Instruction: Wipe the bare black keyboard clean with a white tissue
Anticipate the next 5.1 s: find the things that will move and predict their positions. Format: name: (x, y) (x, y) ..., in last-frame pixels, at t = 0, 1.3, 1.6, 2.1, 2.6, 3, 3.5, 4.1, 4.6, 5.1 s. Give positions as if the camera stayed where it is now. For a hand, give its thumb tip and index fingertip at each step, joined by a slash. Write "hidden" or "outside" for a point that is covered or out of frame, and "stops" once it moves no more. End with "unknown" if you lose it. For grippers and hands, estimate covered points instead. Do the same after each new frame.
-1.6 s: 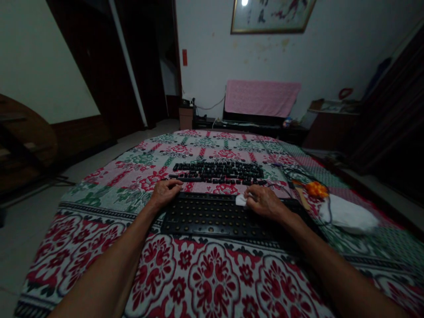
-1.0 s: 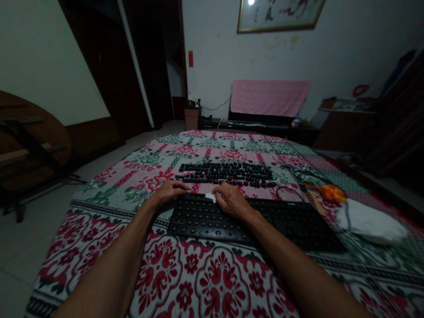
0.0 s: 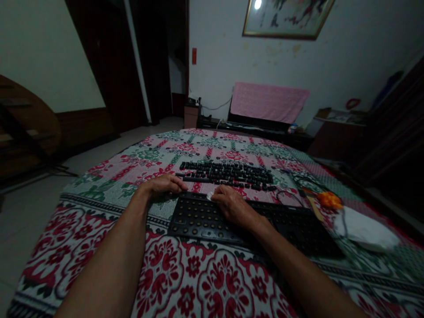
small white tissue: (210, 196) (192, 194) (192, 196) (201, 196) (186, 195) (188, 194) (187, 196) (189, 194) (203, 181) (213, 181)
left hand: (180, 192)/(185, 190) (180, 192)/(189, 189) (182, 192)/(189, 189) (184, 193)/(189, 188) (186, 193)/(191, 189) (185, 193)/(190, 190) (186, 192)/(190, 189) (186, 193)/(189, 190) (202, 186)/(200, 181) (211, 182)/(210, 178)
right hand: (219, 202)/(211, 202) (200, 195)/(195, 196) (200, 197)/(194, 197) (204, 196)/(203, 197) (192, 195)/(187, 197) (195, 194)/(189, 194) (194, 197)/(187, 197) (196, 196)/(190, 195) (205, 184)/(205, 184) (218, 189)/(212, 181)

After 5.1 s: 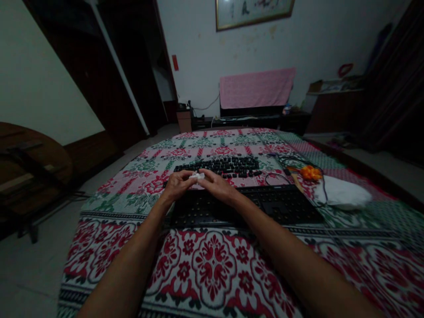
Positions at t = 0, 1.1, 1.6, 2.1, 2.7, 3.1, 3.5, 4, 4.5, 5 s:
small white tissue: (197, 178) (197, 187) (199, 190) (200, 190) (192, 191) (197, 192) (197, 190) (195, 190) stops
left hand: (196, 179)/(196, 175) (192, 189)/(195, 183) (186, 193)/(195, 193) (188, 194)/(194, 194) (183, 196)/(189, 195) (193, 192)/(196, 194) (196, 191)/(197, 190) (196, 191)/(196, 189) (196, 190)/(195, 190) (190, 189)/(192, 189)
right hand: (200, 183)/(196, 177) (210, 204)/(209, 192) (210, 204)/(209, 192) (213, 227)/(208, 189) (215, 232)/(209, 189) (214, 233)/(209, 189) (214, 232)/(208, 190) (223, 233)/(214, 188) (224, 232)/(216, 191) (223, 232)/(216, 192)

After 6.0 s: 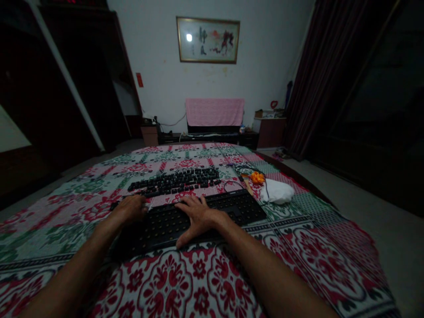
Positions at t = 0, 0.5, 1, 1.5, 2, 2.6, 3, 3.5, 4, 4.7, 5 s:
small white tissue: (144, 206) (139, 207) (136, 203) (158, 201) (146, 204) (151, 202) (164, 201) (160, 201) (164, 199) (158, 202) (164, 201)
right hand: (180, 249)/(174, 205) (180, 249)/(174, 206) (178, 243)/(175, 202) (177, 242)/(176, 203) (177, 242)/(175, 203) (176, 241)/(175, 204) (172, 238)/(174, 206) (172, 238)/(175, 206) (173, 239)/(174, 206) stops

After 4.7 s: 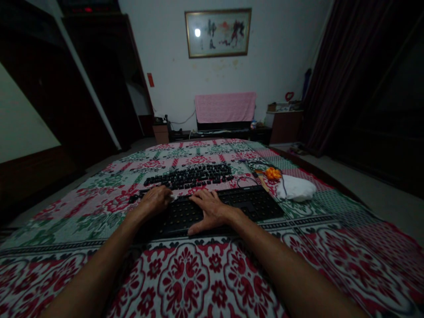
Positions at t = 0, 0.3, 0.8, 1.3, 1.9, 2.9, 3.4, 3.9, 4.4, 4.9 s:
small white tissue: (172, 196) (178, 195) (175, 195) (178, 197) (180, 197) (168, 197) (151, 195) (153, 195) (146, 196) (150, 196)
left hand: (171, 196)/(171, 198) (176, 196)/(177, 195) (174, 197)/(175, 195) (174, 199)/(176, 198) (176, 198)/(179, 197) (165, 199)/(168, 198) (153, 199)/(153, 201) (152, 199)/(155, 199) (150, 198)/(152, 196) (153, 200)/(153, 201)
right hand: (191, 235)/(188, 200) (191, 235)/(188, 200) (190, 235)/(188, 200) (191, 235)/(188, 200) (191, 234)/(188, 200) (190, 234)/(188, 200) (202, 240)/(192, 198) stops

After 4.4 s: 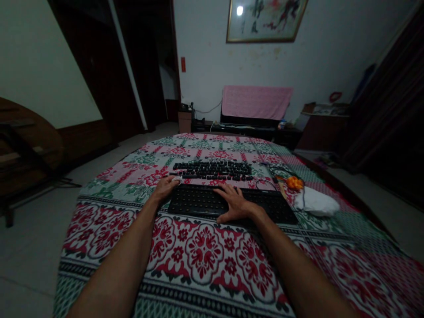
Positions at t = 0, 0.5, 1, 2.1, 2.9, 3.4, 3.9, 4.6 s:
small white tissue: (177, 179) (180, 180) (179, 179) (190, 184) (190, 180) (195, 182) (203, 184) (204, 185)
left hand: (181, 182)/(181, 180) (182, 183)/(181, 184) (182, 179)/(183, 177) (190, 184)/(189, 184) (190, 180)/(191, 180) (193, 183)/(196, 182) (200, 184)/(204, 183) (201, 184)/(205, 184)

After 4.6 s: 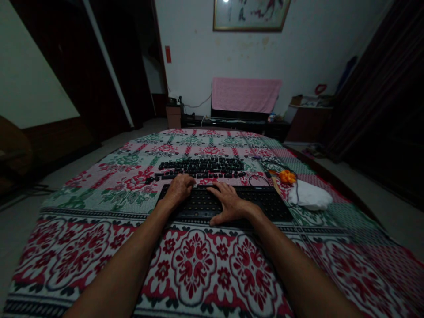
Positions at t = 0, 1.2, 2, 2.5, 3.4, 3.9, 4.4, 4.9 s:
small white tissue: (194, 185) (191, 183) (206, 183) (211, 182) (208, 185) (195, 185) stops
left hand: (190, 185)/(195, 184) (194, 185)/(190, 180) (208, 182)/(208, 185) (209, 185)/(211, 191) (192, 189)/(195, 186) stops

